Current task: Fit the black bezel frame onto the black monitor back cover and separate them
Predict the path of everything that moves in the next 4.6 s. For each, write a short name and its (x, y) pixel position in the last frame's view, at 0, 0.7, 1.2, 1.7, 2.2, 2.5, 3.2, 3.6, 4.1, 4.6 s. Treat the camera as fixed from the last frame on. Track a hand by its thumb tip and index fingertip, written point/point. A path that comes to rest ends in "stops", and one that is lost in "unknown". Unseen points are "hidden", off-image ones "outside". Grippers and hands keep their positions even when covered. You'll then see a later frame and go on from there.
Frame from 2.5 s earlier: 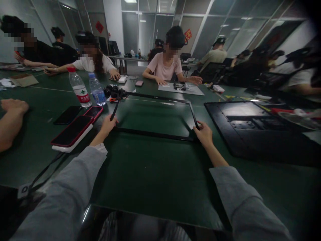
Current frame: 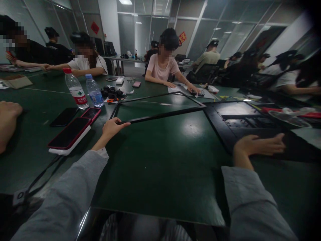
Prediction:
black bezel frame: (158, 107) (154, 82) (155, 77) (161, 98) (156, 112) (155, 115) (155, 115) (155, 117) (155, 118) (158, 124)
black monitor back cover: (250, 125) (248, 126) (197, 120) (157, 116) (155, 116) (155, 116) (155, 115) (155, 118) (155, 119) (157, 124)
left hand: (137, 124)/(130, 125) (133, 114)/(126, 120) (128, 115)/(122, 119) (132, 122)/(123, 120) (136, 129)/(129, 125) (136, 130)/(129, 126) (128, 119)/(123, 113) (125, 119)/(122, 117) (125, 118)/(123, 116) (127, 120)/(126, 117)
right hand: (244, 129)/(255, 116) (250, 140)/(273, 129) unknown

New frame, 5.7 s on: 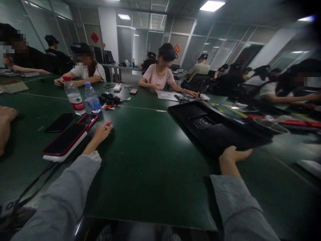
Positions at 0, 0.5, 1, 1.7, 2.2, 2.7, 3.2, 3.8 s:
black bezel frame: (213, 126) (238, 133) (212, 125) (169, 111) (159, 118) (149, 118) (149, 123) (148, 125)
black monitor back cover: (213, 127) (237, 134) (234, 132) stops
left hand: (122, 127)/(121, 123) (121, 127)/(121, 123) (122, 127)/(122, 123) (123, 121)/(117, 115) (121, 124)/(118, 120) (116, 124)/(116, 120) (119, 128)/(118, 127) (120, 127)/(116, 123)
right hand: (241, 147)/(260, 146) (259, 150)/(289, 150) unknown

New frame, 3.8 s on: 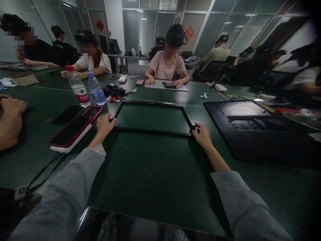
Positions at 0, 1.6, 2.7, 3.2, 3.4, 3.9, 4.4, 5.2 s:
black bezel frame: (153, 118) (154, 117) (153, 114) (158, 94) (156, 84) (156, 84) (156, 107) (157, 117)
black monitor back cover: (253, 128) (253, 128) (253, 128) (232, 123) (223, 121) (200, 116) (156, 117) (156, 117)
left hand: (124, 120)/(121, 115) (125, 120)/(126, 117) (138, 125)/(132, 124) (134, 117)/(130, 118) (132, 115)/(128, 115) (131, 115)/(126, 114) (138, 122)/(131, 119) (142, 139)/(133, 136)

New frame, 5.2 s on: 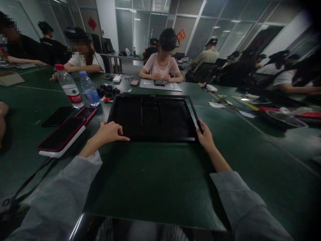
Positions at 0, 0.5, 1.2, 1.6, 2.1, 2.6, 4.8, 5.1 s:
black bezel frame: (153, 117) (152, 117) (151, 117) (151, 116) (155, 123) (156, 123) (243, 101) (195, 105)
black monitor back cover: (152, 118) (152, 118) (152, 118) (151, 118) (156, 124) (156, 124) (251, 127) (251, 127)
left hand: (138, 140)/(128, 138) (123, 121)/(118, 121) (120, 120)/(117, 120) (120, 119)/(117, 119) (123, 120)/(120, 121) (123, 119)/(122, 122) (118, 119)/(118, 117) (121, 118)/(115, 111)
right hand: (205, 129)/(207, 120) (204, 129)/(204, 120) (202, 129)/(203, 121) (202, 126)/(204, 121) (205, 128)/(206, 121) (205, 129)/(208, 121) (244, 124)/(264, 115) (221, 124)/(242, 112)

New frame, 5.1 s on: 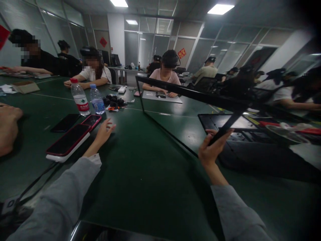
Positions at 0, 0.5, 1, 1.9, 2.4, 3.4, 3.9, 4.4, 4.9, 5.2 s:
black bezel frame: (193, 117) (149, 117) (148, 128) (148, 129) (149, 126) (154, 115) (155, 101) (156, 96) (157, 113) (156, 122)
black monitor back cover: (248, 139) (248, 139) (248, 139) (248, 139) (248, 139) (248, 139) (223, 132) (202, 126) (151, 127) (151, 127)
left hand: (124, 126)/(119, 119) (116, 123)/(115, 120) (120, 130)/(119, 130) (125, 127)/(121, 125) (137, 141)/(133, 135) (135, 132)/(130, 130) (132, 127)/(127, 127) (132, 127)/(126, 126) (135, 131)/(129, 129) (135, 136)/(130, 131)
right hand: (217, 136)/(236, 125) (195, 138)/(197, 133) (196, 140)/(196, 138) (199, 137)/(200, 134) (194, 138)/(194, 132) unknown

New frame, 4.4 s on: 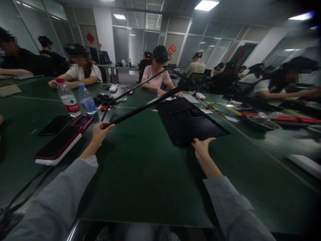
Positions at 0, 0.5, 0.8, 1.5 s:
black bezel frame: (146, 94) (149, 111) (148, 119) (145, 123)
black monitor back cover: (191, 120) (143, 124) stops
left hand: (124, 125)/(119, 125) (128, 130)/(122, 127) (128, 134)/(123, 130) (123, 140)/(119, 138)
right hand: (202, 138)/(223, 132) (207, 122)/(199, 123) (192, 129)/(195, 123) (189, 135)/(192, 127)

